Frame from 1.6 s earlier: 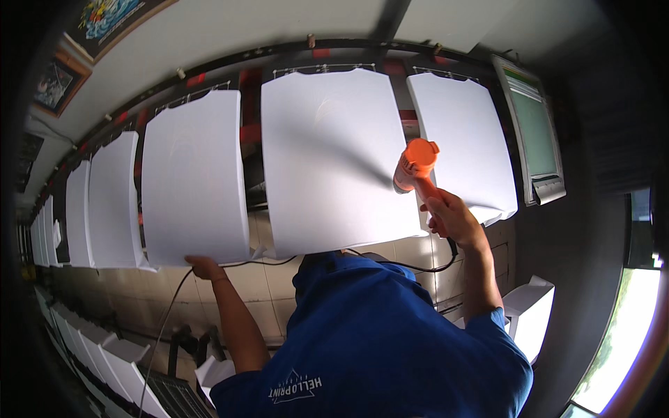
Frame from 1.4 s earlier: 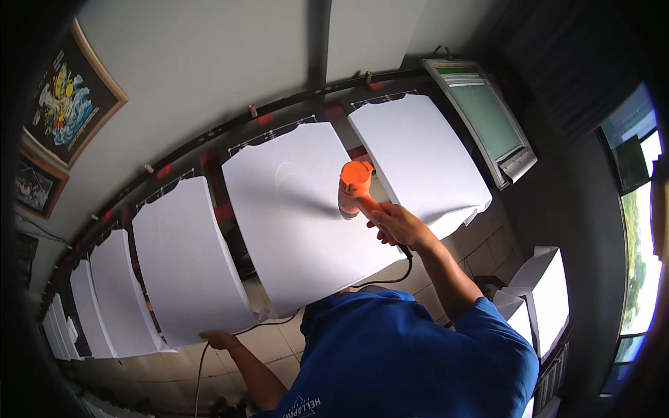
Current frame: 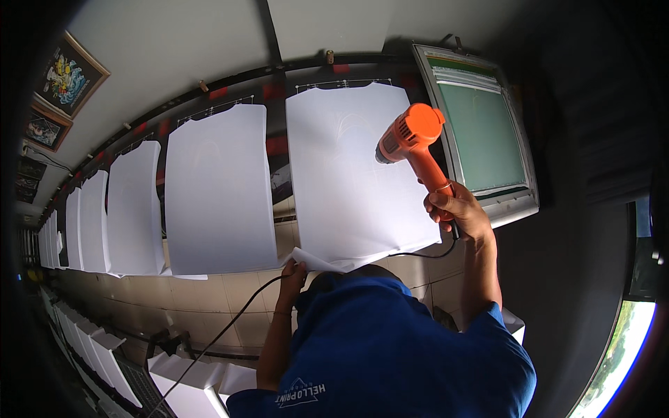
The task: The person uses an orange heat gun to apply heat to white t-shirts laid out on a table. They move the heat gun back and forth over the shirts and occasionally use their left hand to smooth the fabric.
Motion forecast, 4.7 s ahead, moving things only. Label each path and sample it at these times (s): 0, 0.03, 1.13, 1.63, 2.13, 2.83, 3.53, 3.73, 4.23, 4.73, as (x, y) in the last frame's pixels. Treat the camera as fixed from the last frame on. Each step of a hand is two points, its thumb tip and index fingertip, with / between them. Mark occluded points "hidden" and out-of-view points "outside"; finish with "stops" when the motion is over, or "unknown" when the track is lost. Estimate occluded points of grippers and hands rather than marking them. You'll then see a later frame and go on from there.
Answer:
orange heat gun: (415, 141) (413, 134) (332, 81) (334, 102) (310, 89) (309, 120) (350, 94) (354, 87) (375, 92) (386, 87)
black power cord: (267, 284) (267, 283) (255, 309) (228, 287) (210, 331) (212, 299) (197, 345) (189, 339) (214, 304) (285, 267)
left hand: (300, 261)/(304, 260) (302, 260)/(305, 260) (243, 300)/(249, 299) (197, 314)/(191, 319) (515, 291)/(523, 262) (553, 312)/(562, 293) (534, 335)/(542, 325) (503, 332)/(510, 330) (410, 343)/(392, 327) (418, 346)/(388, 329)
right hand: (434, 193)/(427, 184) (433, 186)/(426, 182) (353, 97)/(355, 110) (361, 114)/(365, 128) (332, 106)/(340, 121) (335, 135)/(343, 148) (375, 112)/(378, 124) (374, 104)/(377, 118) (396, 111)/(399, 126) (401, 107)/(402, 120)

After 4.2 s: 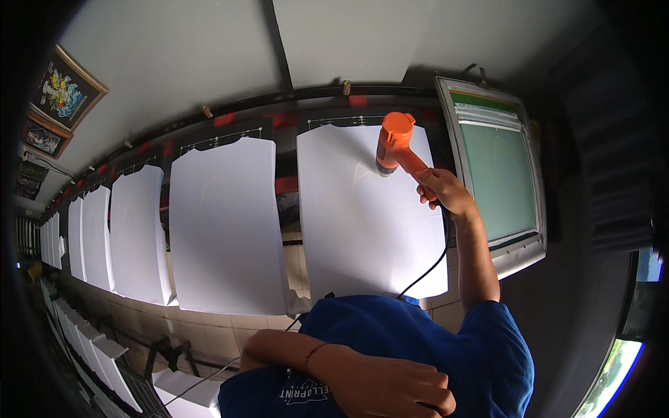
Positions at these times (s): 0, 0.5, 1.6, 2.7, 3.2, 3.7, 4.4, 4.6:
orange heat gun: (396, 146) (408, 139) (425, 162) (405, 190) (331, 212) (367, 194) (356, 209) (336, 217)
black power cord: (230, 364) (297, 328) (228, 376) (276, 343) (270, 351) (236, 353) (204, 317) (207, 317)
left hand: outside/(398, 417) outside outside outside (266, 336)/(287, 350) (213, 352)/(217, 345) (203, 301)/(214, 294) (205, 301)/(215, 294)
right hand: (418, 171)/(418, 185) (423, 165)/(422, 177) (441, 190)/(435, 199) (421, 226)/(413, 237) (360, 244)/(365, 254) (393, 224)/(391, 235) (379, 241)/(377, 254) (363, 250)/(362, 261)

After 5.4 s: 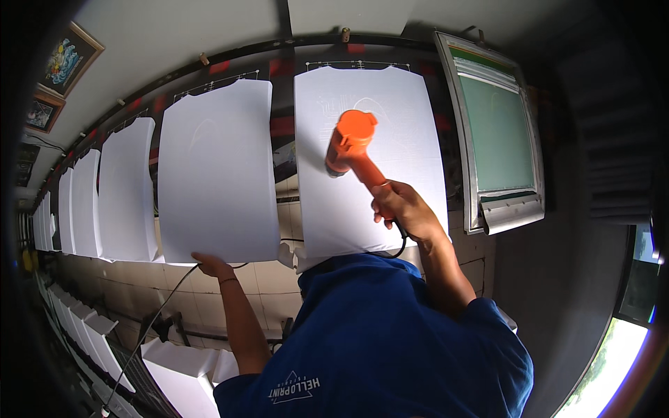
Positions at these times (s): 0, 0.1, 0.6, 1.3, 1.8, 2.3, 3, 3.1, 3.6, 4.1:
orange heat gun: (354, 147) (333, 155) (460, 158) (404, 161) (393, 166) (424, 171) (350, 175) (342, 178) (356, 187) (376, 198)
right hand: (376, 185)/(373, 199) (359, 189)/(359, 205) (467, 189)/(459, 198) (425, 199)/(417, 209) (413, 207)/(403, 214) (441, 213)/(430, 218) (376, 216)/(376, 227) (369, 221)/(371, 231) (384, 230)/(385, 236) (410, 232)/(413, 242)

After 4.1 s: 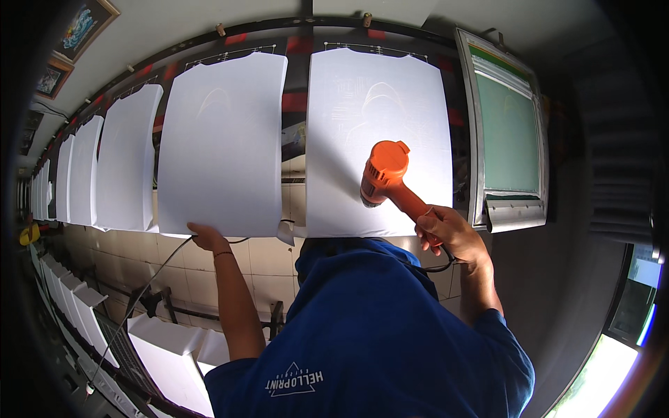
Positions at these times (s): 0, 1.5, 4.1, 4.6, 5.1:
orange heat gun: (388, 178) (449, 173) (495, 281) (513, 377) (536, 365)
black power cord: (187, 241) (186, 242) hidden hidden (607, 360)
right hand: (420, 215)/(421, 227) (465, 215)/(459, 226) (473, 317)/(467, 301) (495, 392)/(501, 372) (532, 364)/(534, 354)

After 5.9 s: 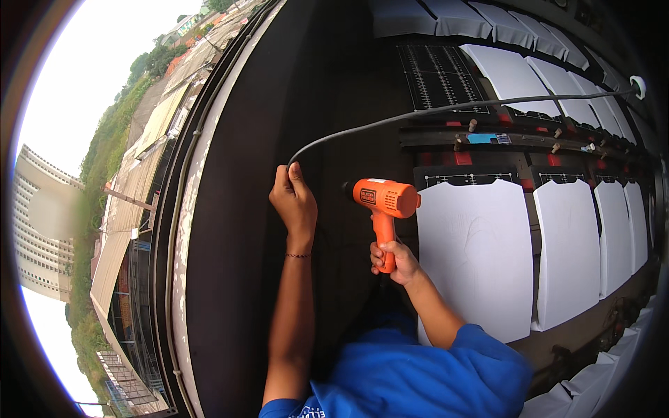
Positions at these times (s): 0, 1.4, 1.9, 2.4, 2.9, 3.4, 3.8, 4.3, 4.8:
orange heat gun: (384, 206) (380, 12) outside outside outside outside outside outside outside
black power cord: (305, 148) outside outside outside outside outside outside stops
left hand: (293, 161)/(297, 185) outside unknown
right hand: (383, 244)/(373, 227) (376, 16)/(382, 18) outside outside outside outside outside outside outside

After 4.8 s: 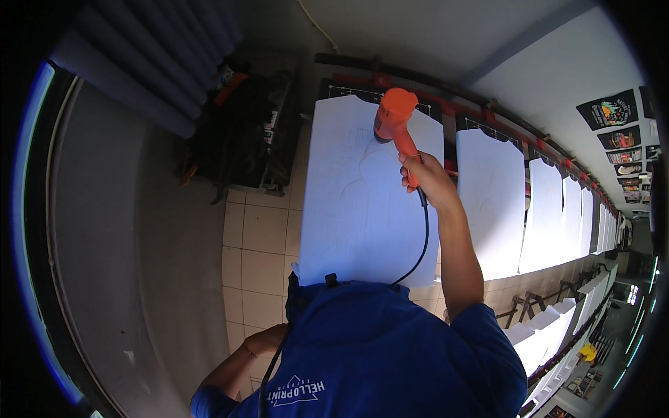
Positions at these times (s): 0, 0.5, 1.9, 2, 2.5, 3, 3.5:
orange heat gun: (396, 119) (402, 122) (443, 137) (447, 138) (442, 154) (443, 173) (421, 162)
right hand: (404, 157)/(402, 164) (411, 157)/(409, 165) (446, 168)/(443, 177) (444, 169)/(441, 179) (447, 187)/(443, 196) (453, 206)/(448, 214) (428, 198)/(422, 204)

